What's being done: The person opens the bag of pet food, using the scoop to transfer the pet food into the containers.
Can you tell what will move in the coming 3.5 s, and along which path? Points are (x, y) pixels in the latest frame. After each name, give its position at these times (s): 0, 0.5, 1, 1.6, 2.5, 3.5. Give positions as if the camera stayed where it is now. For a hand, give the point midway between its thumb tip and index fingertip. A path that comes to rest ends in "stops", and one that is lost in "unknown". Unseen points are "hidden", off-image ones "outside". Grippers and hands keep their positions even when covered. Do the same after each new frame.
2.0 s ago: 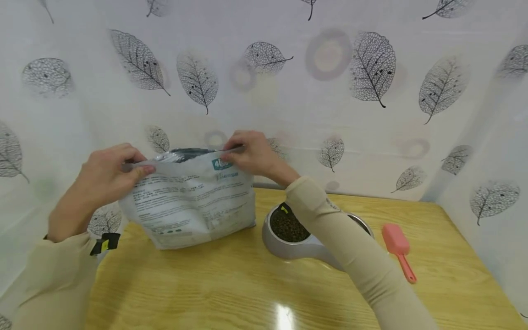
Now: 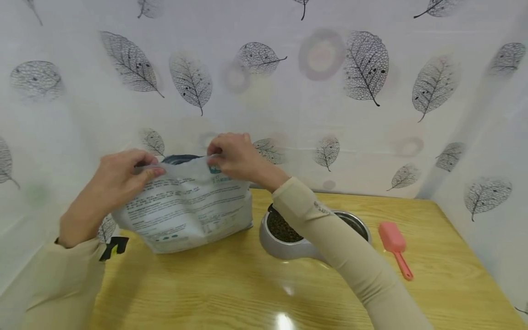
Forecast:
left hand: (159, 171) (167, 170) (169, 168) (177, 168) (136, 175) unknown
right hand: (206, 161) (199, 164) (197, 163) (191, 163) (225, 159) unknown

